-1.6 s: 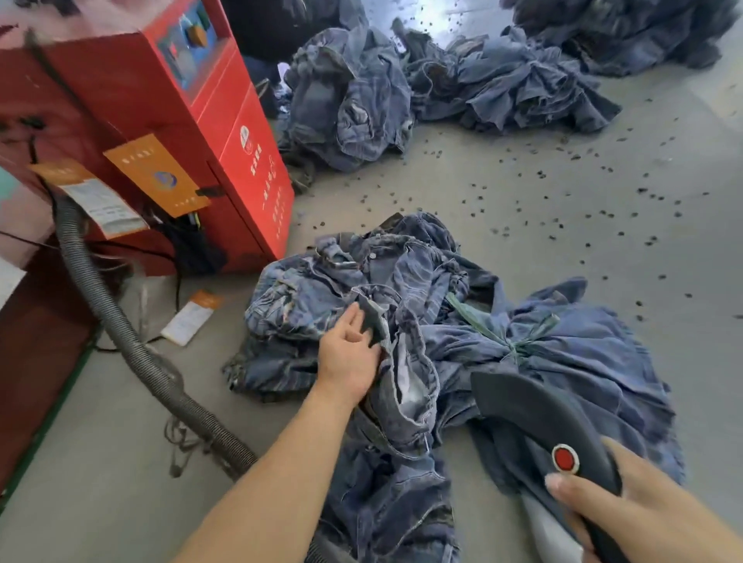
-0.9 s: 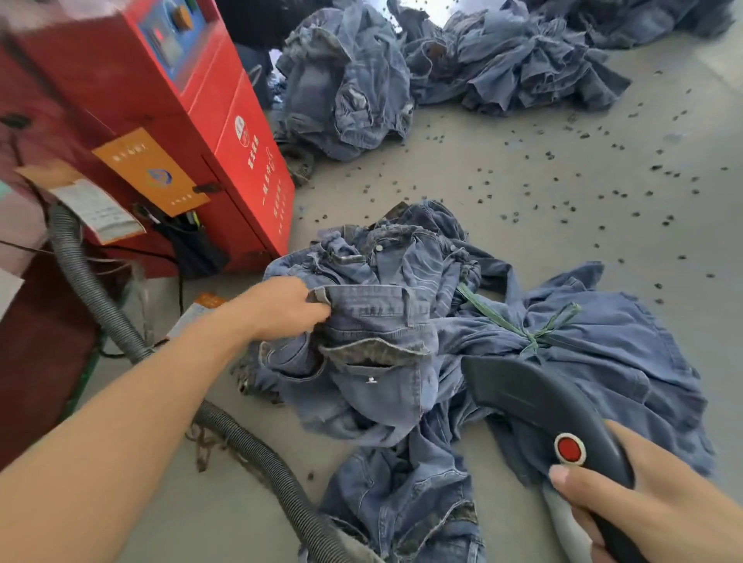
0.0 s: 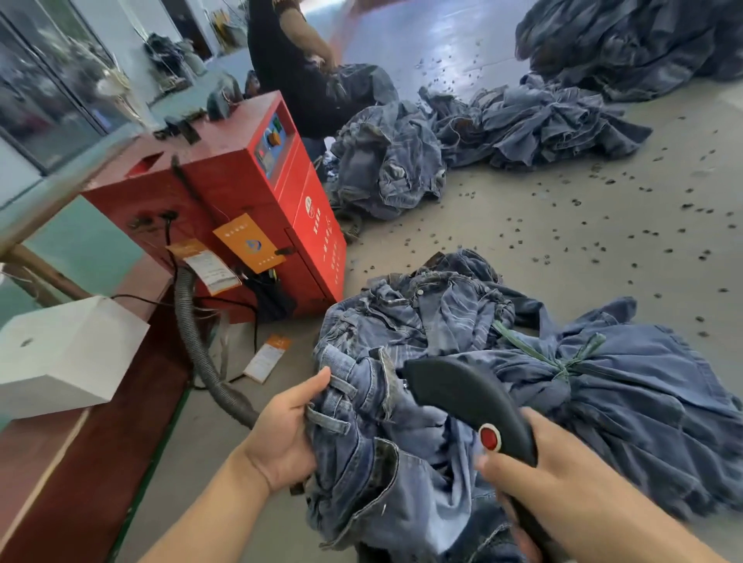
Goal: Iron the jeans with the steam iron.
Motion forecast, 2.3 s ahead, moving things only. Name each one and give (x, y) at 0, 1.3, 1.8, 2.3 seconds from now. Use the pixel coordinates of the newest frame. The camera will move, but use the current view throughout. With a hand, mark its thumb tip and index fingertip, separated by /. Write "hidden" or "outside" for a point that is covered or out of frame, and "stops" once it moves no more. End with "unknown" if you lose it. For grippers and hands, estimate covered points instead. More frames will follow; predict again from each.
black handheld steam iron with red button and hose: (485, 409) hidden hidden (424, 480)
blue jeans with camouflage pocket flaps: (389, 459) hidden hidden (370, 487)

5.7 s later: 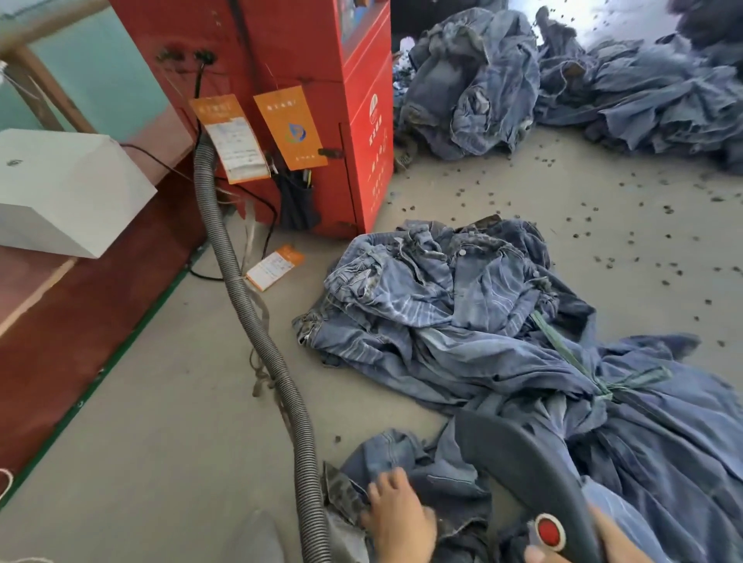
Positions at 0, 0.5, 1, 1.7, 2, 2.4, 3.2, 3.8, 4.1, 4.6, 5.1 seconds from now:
black handheld steam iron with red button and hose: hidden hidden (585, 465) (536, 396) (570, 555) outside outside outside outside (655, 538) outside
blue jeans with camouflage pocket flaps: hidden hidden (464, 466) (467, 534) outside outside outside outside outside outside outside

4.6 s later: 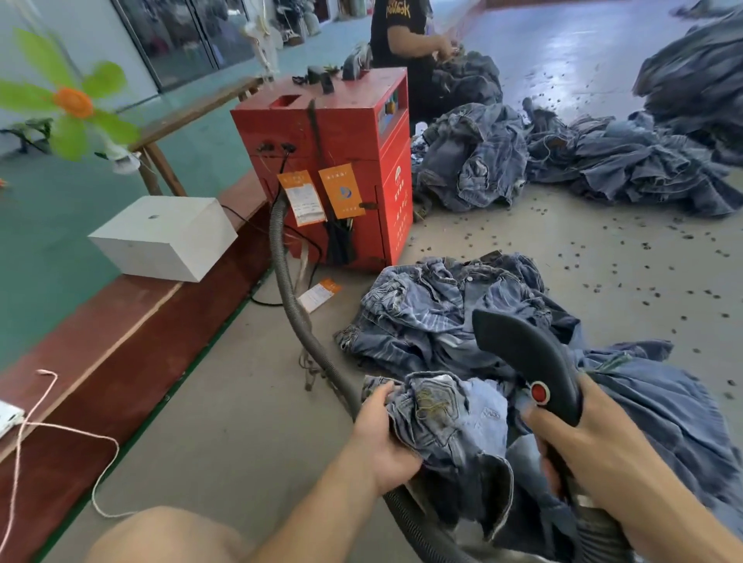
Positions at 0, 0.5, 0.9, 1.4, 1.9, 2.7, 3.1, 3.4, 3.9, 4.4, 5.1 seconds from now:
black handheld steam iron with red button and hose: (540, 360) (502, 383) (532, 373) (517, 369) (490, 385) (478, 410) (487, 403) (531, 366) (529, 367) (540, 384) (516, 365)
blue jeans with camouflage pocket flaps: (459, 435) (441, 425) (459, 423) (456, 425) (444, 435) (445, 443) (443, 433) (449, 412) (449, 417) (449, 420) (450, 412)
left hand: (407, 376)/(453, 387) (421, 375)/(449, 388) (429, 379)/(441, 367) (431, 403)/(453, 373) (417, 406)/(450, 382) (410, 380)/(429, 355) (401, 384)/(413, 358) (397, 383)/(415, 356) (400, 393)/(422, 366) (419, 393)/(429, 395) (427, 421)/(443, 357)
right hand: (523, 409)/(545, 411) (487, 426)/(507, 425) (516, 422)/(537, 417) (500, 419)/(517, 412) (476, 423)/(493, 418) (473, 449)/(493, 443) (479, 445)/(497, 438) (521, 402)/(539, 402) (516, 401)/(530, 403) (531, 417)/(544, 421) (502, 400)/(517, 400)

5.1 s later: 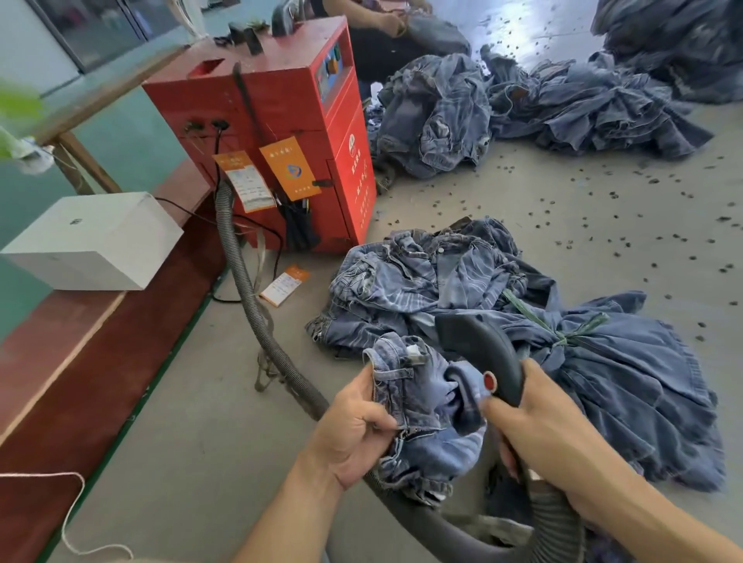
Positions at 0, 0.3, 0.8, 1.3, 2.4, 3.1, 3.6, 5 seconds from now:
black handheld steam iron with red button and hose: (492, 354) (448, 387) (488, 336) (476, 369) (495, 377) (475, 365) (490, 373) (471, 382)
blue jeans with camouflage pocket flaps: (426, 412) (424, 445) (447, 426) (433, 422) (446, 423) (445, 436) (439, 433) (440, 431)
left hand: (401, 427)/(413, 350) (379, 369)/(416, 346) (368, 349)/(425, 355) (347, 334)/(413, 333) (395, 353)/(417, 341) (366, 347)/(421, 346) (416, 389)/(418, 371) (427, 404)/(428, 355)
right hand: (480, 396)/(496, 394) (442, 435)/(462, 426) (480, 387)/(495, 378) (467, 426)/(486, 417) (488, 429)/(511, 418) (469, 413)/(488, 405) (485, 426)/(506, 416) (467, 431)/(481, 420)

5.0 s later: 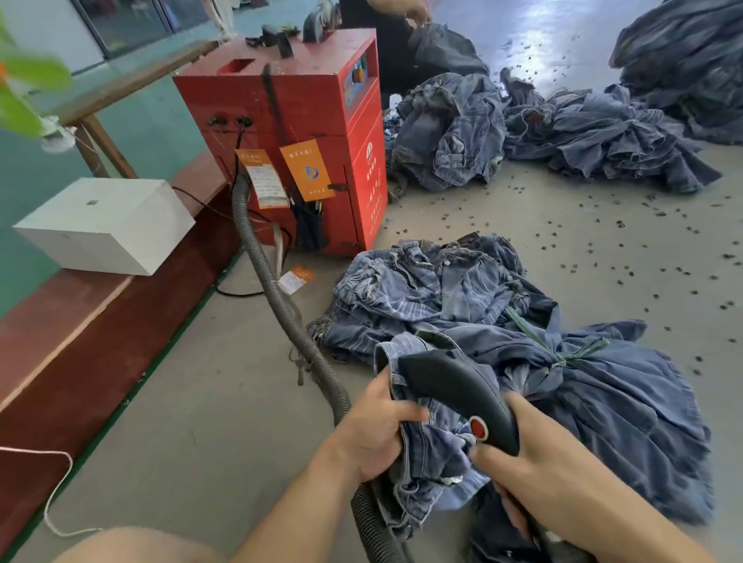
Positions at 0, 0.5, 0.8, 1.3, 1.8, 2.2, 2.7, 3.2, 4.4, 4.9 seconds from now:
black handheld steam iron with red button and hose: (476, 395) (471, 381) (495, 387) (487, 397) (496, 427) (542, 378) (518, 360) (529, 380) (505, 384) (535, 365)
blue jeans with camouflage pocket flaps: (439, 441) (435, 447) (438, 442) (438, 454) (448, 451) (453, 429) (452, 432) (443, 416) (435, 421) (441, 428)
left hand: (428, 413)/(433, 365) (423, 423)/(438, 372) (414, 378)/(434, 360) (434, 377)/(446, 390) (399, 354)/(439, 372) (419, 348)/(452, 387) (433, 429)/(443, 406) (427, 418)/(435, 413) (425, 390)/(431, 389) (374, 360)/(440, 379)
right hand: (468, 443)/(483, 433) (466, 432)/(483, 424) (486, 438)/(506, 431) (480, 453)/(498, 442) (490, 467)/(507, 460) (527, 424)/(542, 421) (513, 410)/(524, 404) (514, 432)/(526, 418) (494, 431)/(508, 425) (521, 411)/(537, 409)

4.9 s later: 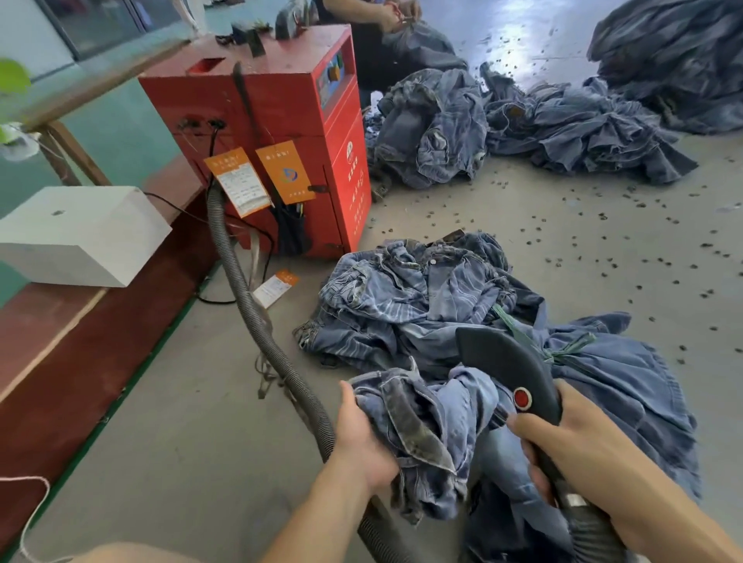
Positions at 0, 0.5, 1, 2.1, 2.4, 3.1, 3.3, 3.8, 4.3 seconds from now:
black handheld steam iron with red button and hose: (521, 369) (485, 380) (491, 394) (454, 435) (538, 419) (507, 405) (485, 390) (503, 394) (504, 413)
blue jeans with camouflage pocket flaps: (430, 435) (427, 439) (429, 433) (426, 461) (422, 431) (424, 430) (423, 436) (428, 433) (419, 427)
left hand: (359, 368)/(426, 385) (397, 362)/(431, 381) (421, 426)/(429, 409) (378, 357)/(435, 400) (401, 405)/(423, 410) (412, 405)/(422, 396) (415, 408)/(431, 400) (414, 401)/(431, 389) (407, 393)/(420, 381)
right hand: (508, 418)/(525, 415) (476, 426)/(490, 418) (488, 440)/(500, 434) (450, 479)/(466, 463) (527, 479)/(537, 461) (497, 456)/(516, 450) (480, 438)/(499, 440) (495, 444)/(508, 437) (500, 462)/(515, 456)

